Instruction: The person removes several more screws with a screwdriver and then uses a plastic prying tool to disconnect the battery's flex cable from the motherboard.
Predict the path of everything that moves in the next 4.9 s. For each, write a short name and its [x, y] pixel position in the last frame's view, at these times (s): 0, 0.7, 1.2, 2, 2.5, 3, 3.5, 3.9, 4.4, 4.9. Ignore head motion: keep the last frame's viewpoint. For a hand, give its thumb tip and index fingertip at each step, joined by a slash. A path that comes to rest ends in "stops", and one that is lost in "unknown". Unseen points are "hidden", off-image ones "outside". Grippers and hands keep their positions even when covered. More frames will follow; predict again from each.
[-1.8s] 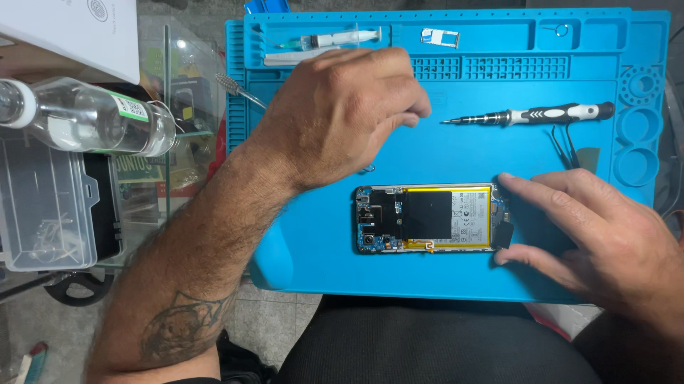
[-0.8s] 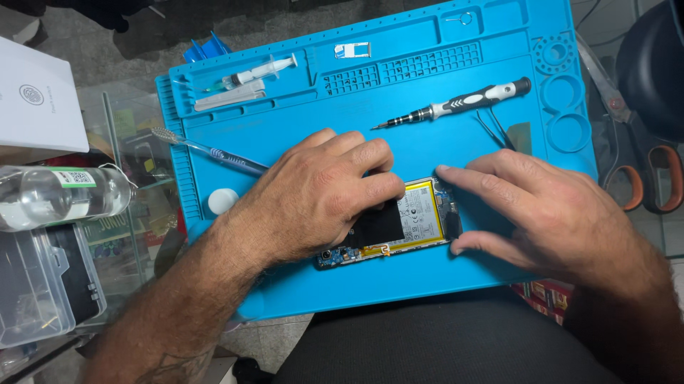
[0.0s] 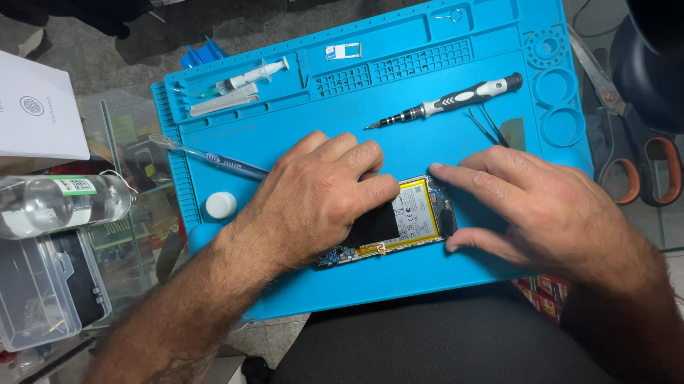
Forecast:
left hand: [369, 187]/[376, 198] [395, 199]/[379, 196] [394, 197]/[380, 196] [393, 198]/[379, 200] [391, 199]/[379, 192] [392, 193]/[372, 200] [380, 211]/[390, 197] [385, 203]/[378, 202] [388, 211]/[382, 203] [380, 191]/[357, 213]

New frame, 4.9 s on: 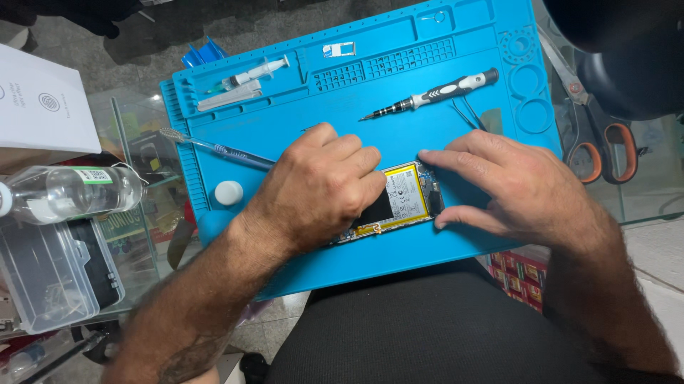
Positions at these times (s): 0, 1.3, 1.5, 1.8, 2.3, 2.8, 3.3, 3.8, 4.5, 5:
black flexible film sheet: [375, 209] [380, 212] [378, 213] [358, 213] [327, 221] [315, 216] [314, 216] [297, 223] [312, 216] [315, 215]
left hand: [378, 176]/[358, 197] [381, 200]/[372, 198] [378, 210]/[373, 206] [356, 212]/[363, 214] [305, 214]/[311, 220] [295, 210]/[298, 212] [297, 209]/[301, 209] [319, 219]/[320, 200] [304, 210]/[295, 206] [306, 217]/[302, 198]
right hand: [439, 233]/[428, 162] [440, 221]/[408, 198] [439, 221]/[409, 197] [439, 220]/[408, 198] [446, 223]/[412, 196] [449, 225]/[416, 192] [376, 253]/[347, 222] [369, 263]/[336, 227] [503, 154]/[504, 154] [504, 148]/[507, 148]

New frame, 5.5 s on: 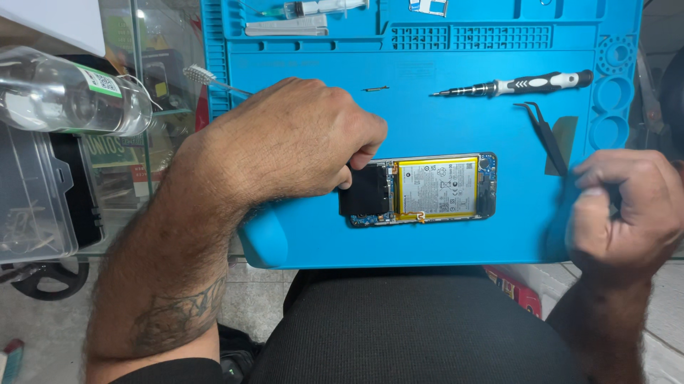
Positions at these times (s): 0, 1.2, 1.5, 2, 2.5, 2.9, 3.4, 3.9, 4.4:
black flexible film sheet: [363, 192] [364, 192] [365, 193] [372, 199] [372, 195] [378, 192] [369, 177] [376, 176] [376, 177]
pale gray plastic prying tool: [286, 27] [286, 27] [286, 27] [286, 27] [286, 27] [286, 27] [286, 27] [267, 33] [268, 40]
left hand: [342, 181]/[348, 171] [336, 172]/[354, 178] [349, 183]/[358, 176] [355, 195]/[354, 194] [350, 193]/[349, 196] [360, 212]/[350, 202] [351, 196]/[335, 234] [351, 211]/[347, 236] [352, 208]/[350, 236]
right hand: [597, 195]/[582, 189] [594, 194]/[573, 202] [591, 199]/[571, 204] [591, 204]/[563, 212] [593, 198]/[562, 209] [593, 183]/[567, 182] [436, 129]/[438, 121] [278, 57]/[266, 30] [266, 43]/[282, 36]

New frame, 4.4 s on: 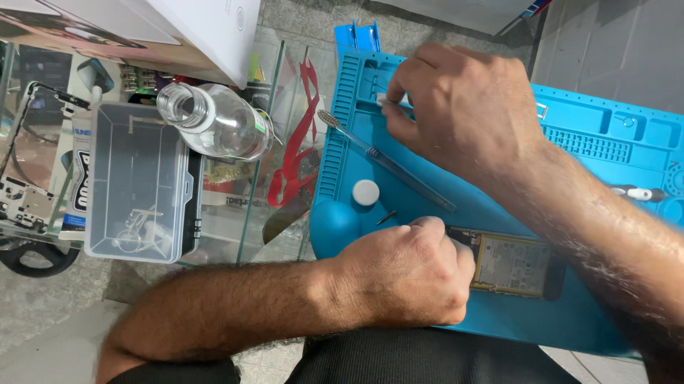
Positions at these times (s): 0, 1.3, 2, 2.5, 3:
pale gray plastic prying tool: [393, 102] [390, 142] stops
right hand: [390, 105]/[404, 101] [392, 106]/[398, 90] [401, 79]/[408, 109] [403, 74]/[406, 117] [404, 74]/[408, 117]

